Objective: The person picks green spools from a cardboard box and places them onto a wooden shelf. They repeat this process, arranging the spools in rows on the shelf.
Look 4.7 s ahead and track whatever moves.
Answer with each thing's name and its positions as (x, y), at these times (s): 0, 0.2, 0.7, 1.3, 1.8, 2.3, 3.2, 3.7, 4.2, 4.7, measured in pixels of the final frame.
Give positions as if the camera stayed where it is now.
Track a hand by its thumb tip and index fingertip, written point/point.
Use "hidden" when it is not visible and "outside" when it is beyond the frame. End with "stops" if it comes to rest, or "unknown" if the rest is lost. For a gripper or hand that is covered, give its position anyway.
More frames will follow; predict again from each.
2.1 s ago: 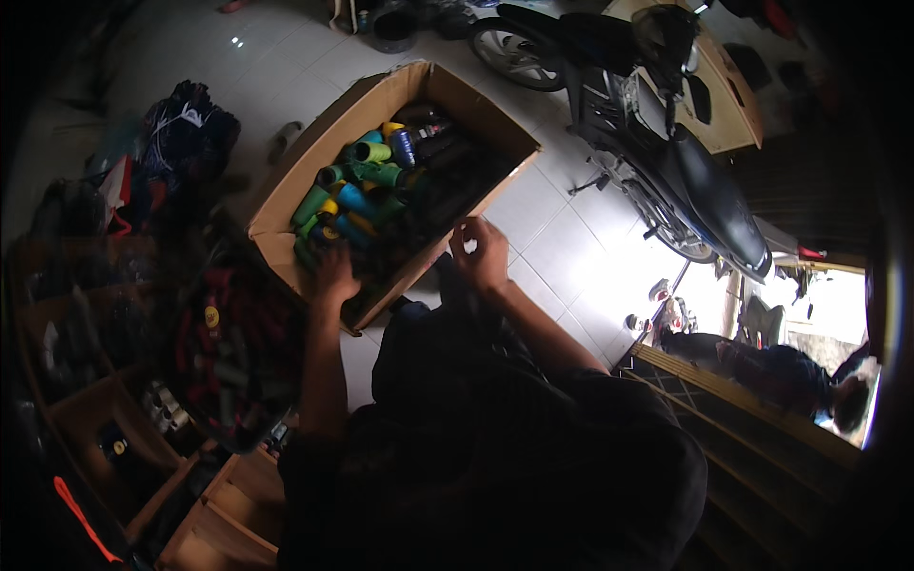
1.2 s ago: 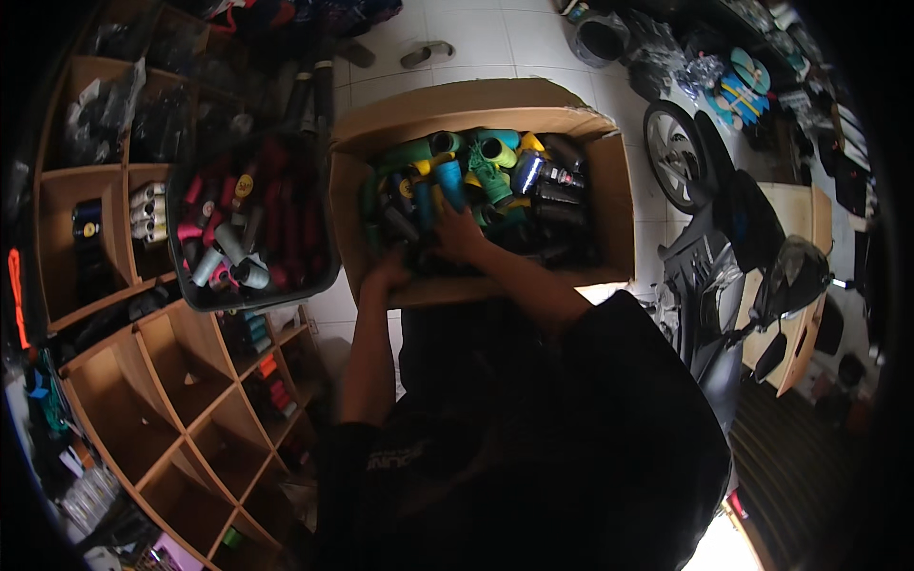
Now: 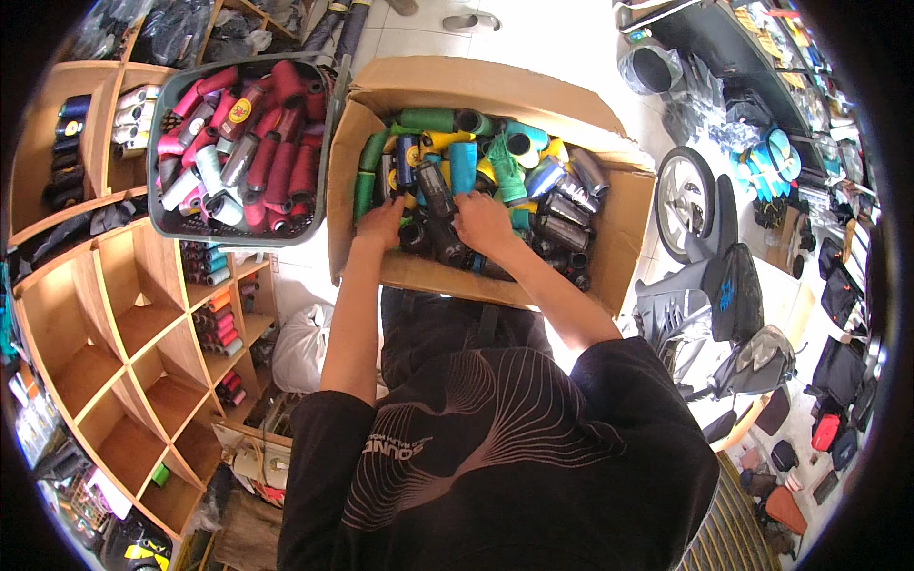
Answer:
bright green thread spool: hidden hidden (381, 224) (372, 253) (375, 256) (406, 275) (373, 243) (375, 240) (382, 239) (384, 260)
pale yellow-green thread spool: (523, 148) (523, 148) (523, 148) (539, 166) (581, 207) (581, 207) (581, 207) (540, 239) (530, 250) (584, 199)
black thread spool: (436, 190) (436, 190) (436, 190) (436, 190) (445, 185) (498, 193) hidden hidden hidden hidden
left hand: (392, 239)/(399, 199) (394, 238)/(402, 213) (374, 233)/(342, 217) (376, 259)/(382, 230) (381, 241)/(387, 236) (421, 269)/(413, 267) (376, 224)/(387, 231) (380, 221)/(390, 227) (391, 220)/(394, 225) (401, 243)/(398, 250)
right hand: (460, 221)/(460, 207) (425, 203)/(417, 186) (471, 187)/(472, 171) (552, 187)/(552, 160) (421, 226)/(422, 208) (532, 173)/(531, 175) (510, 234)/(510, 222) (526, 263)/(555, 214) (512, 280)/(532, 235) (568, 227)/(573, 205)

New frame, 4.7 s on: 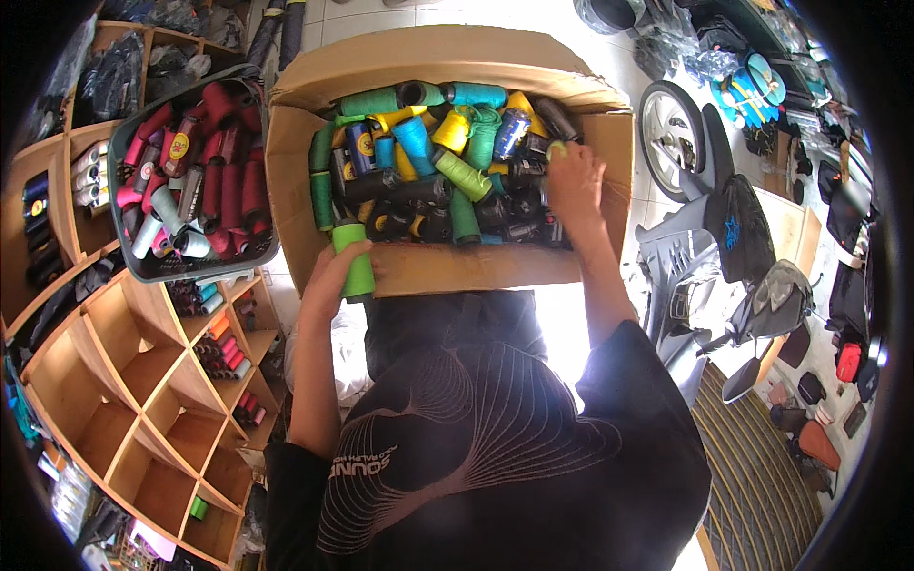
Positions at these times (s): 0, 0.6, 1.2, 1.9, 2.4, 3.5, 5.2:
bright green thread spool: (353, 260) (352, 250) (358, 246) (347, 206) (313, 261) (292, 303) (237, 460)
olive green thread spool: (463, 174) (463, 174) (460, 177) (505, 208) (505, 208) hidden hidden
pale yellow-green thread spool: (557, 151) (554, 134) (554, 134) (473, 169) (473, 174) (473, 174) hidden
left hand: (365, 239)/(366, 245) (354, 228)/(361, 229) (365, 223)/(371, 224) (354, 187)/(352, 187) (318, 234)/(321, 231) (291, 284)/(317, 250) (245, 426)/(238, 398)
right hand: (546, 185)/(547, 160) (413, 268)/(411, 248) (458, 169)/(466, 155) (502, 164)/(511, 149) (420, 198)/(421, 175) (359, 127)/(354, 108) (255, 409)/(244, 379)

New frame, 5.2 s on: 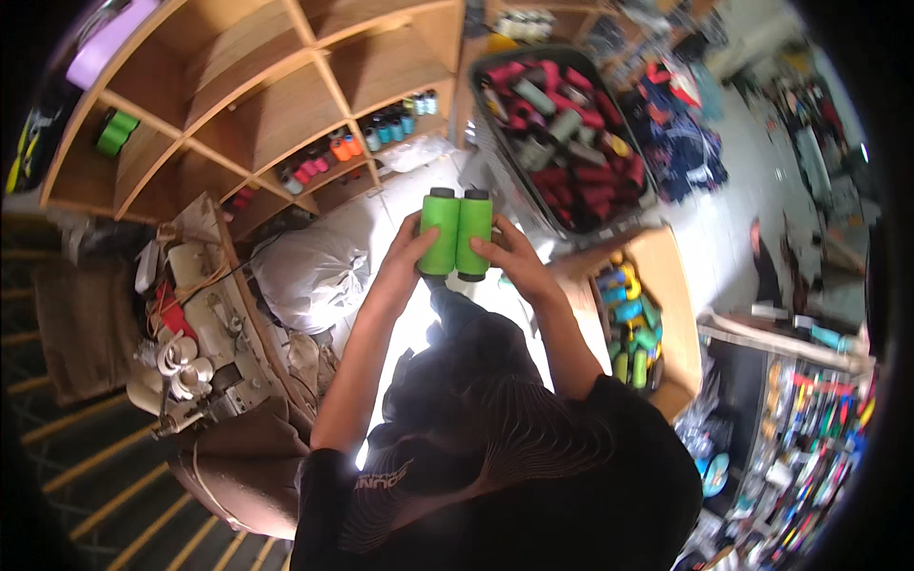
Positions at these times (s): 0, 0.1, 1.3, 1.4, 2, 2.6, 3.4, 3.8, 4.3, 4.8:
bright green thread spool: (438, 233) (413, 225) (119, 118) (132, 108) (144, 90) (143, 93) (119, 111) hidden hidden hidden
bright green thread spool: (474, 234) (448, 225) (121, 115) (133, 105) (149, 82) (151, 83) (130, 99) hidden hidden hidden
left hand: (432, 232)/(436, 214) (411, 222)/(415, 208) (132, 128)/(118, 125) (144, 112)/(127, 110) (154, 103)/(151, 101) (152, 108)/(154, 103) (200, 197)/(197, 194) (318, 299)/(319, 291) (517, 305)/(522, 300) (563, 265)/(564, 263)
right hand: (471, 246)/(470, 223) (451, 234)/(449, 214) (131, 128)/(141, 109) (141, 115)/(150, 97) (163, 89)/(169, 79) (167, 88)/(169, 87) (334, 270)/(339, 264) (491, 343)/(498, 342) (549, 362)/(550, 357) (635, 344)/(638, 340)

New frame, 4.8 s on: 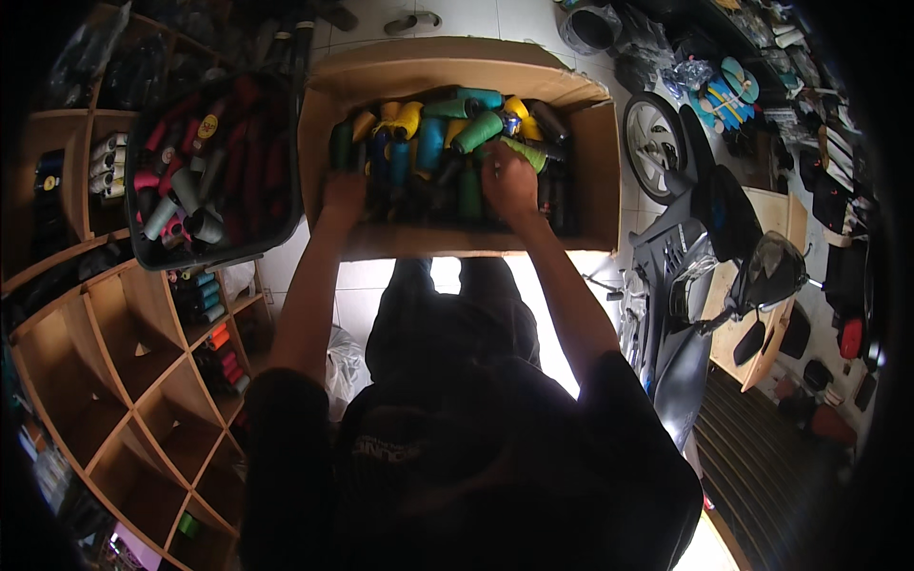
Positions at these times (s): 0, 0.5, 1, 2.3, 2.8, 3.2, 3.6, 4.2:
dark green thread spool: hidden (369, 212) (382, 194) (422, 177) (445, 189) (439, 195) (442, 202) (396, 214)
dark green thread spool: (477, 131) (479, 150) (513, 174) (524, 195) (481, 201) (475, 198) (470, 209) (428, 202)
left hand: (356, 195)/(358, 189) (356, 209)/(353, 193) (386, 205)/(366, 184) (423, 209)/(396, 182) (457, 195)/(440, 180) (444, 200)/(445, 178) (465, 218)/(457, 188) (433, 214)/(415, 192)
right hand: (485, 159)/(484, 151) (485, 163)/(470, 142) (492, 168)/(505, 171) (503, 208)/(519, 195) (460, 211)/(462, 196) (478, 196)/(471, 184) (474, 210)/(471, 198) (465, 159)/(485, 158)

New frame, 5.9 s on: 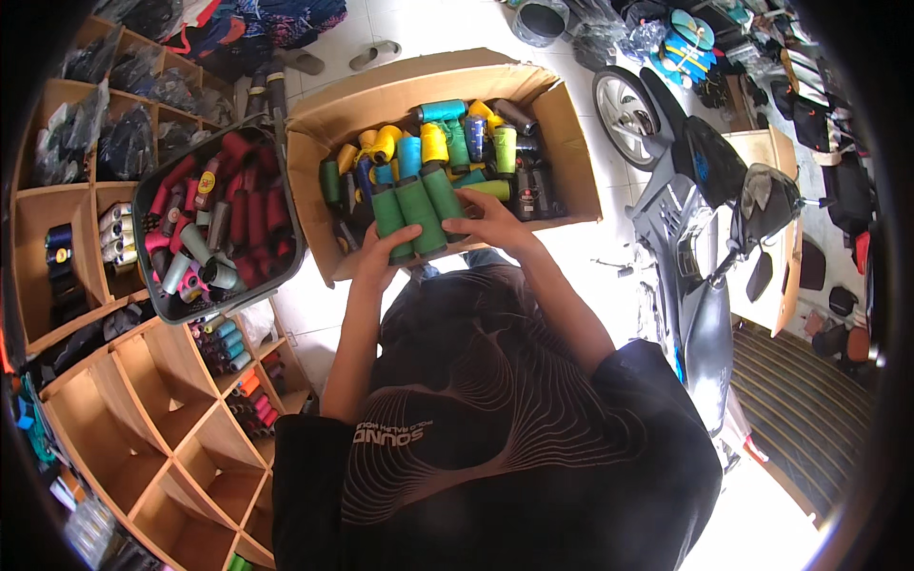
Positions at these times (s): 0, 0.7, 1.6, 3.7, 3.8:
dark green thread spool: (391, 226) (367, 261) (340, 517) (261, 569) (261, 569)
dark green thread spool: (420, 217) (389, 235) (325, 505) (250, 566) (250, 566)
dark green thread spool: (444, 203) (413, 192) hidden hidden hidden
left hand: (416, 228)/(416, 210) (392, 251)/(378, 233) (334, 514)/(323, 506) (253, 567)/(249, 567) (252, 567)/(249, 567)
right hand: (444, 226)/(445, 197) (404, 239)/(393, 223) (328, 506)/(316, 492) (185, 561)/(181, 553) (186, 562)/(182, 555)

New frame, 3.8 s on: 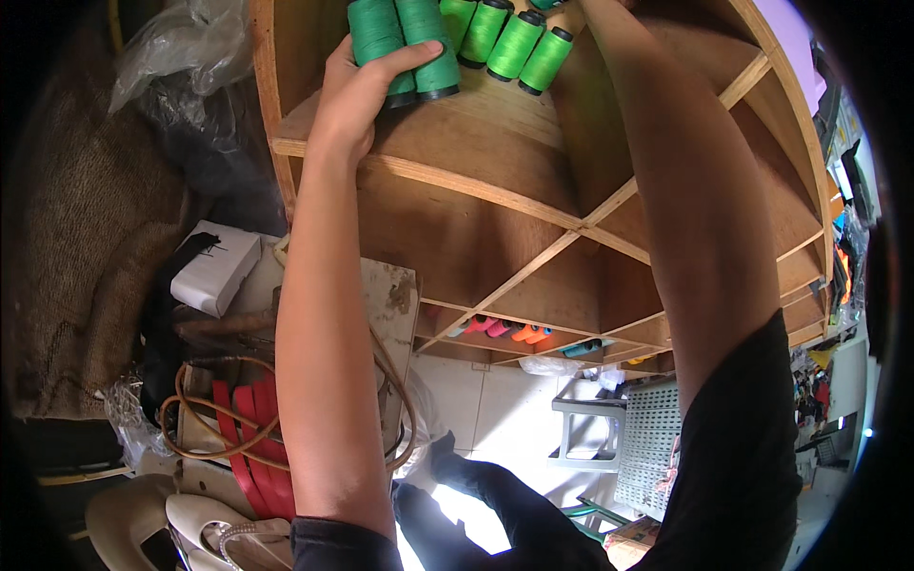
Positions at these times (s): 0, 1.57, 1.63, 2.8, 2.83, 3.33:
dark green thread spool: (380, 49) (399, 63) (397, 62) (400, 54) stops
dark green thread spool: (427, 43) (444, 68) (441, 67) (424, 34) stops
shiny teal thread spool: (546, 4) (485, 82) (485, 81) (554, 25) (561, 24) hidden
left hand: (439, 49)/(412, 31) (447, 81)/(427, 57) (445, 79)/(425, 56) (423, 74)/(383, 50) (427, 73)/(387, 49) (428, 68)/(389, 43)
right hand: outside (489, 24)/(486, 34) (487, 26)/(488, 37) outside stops

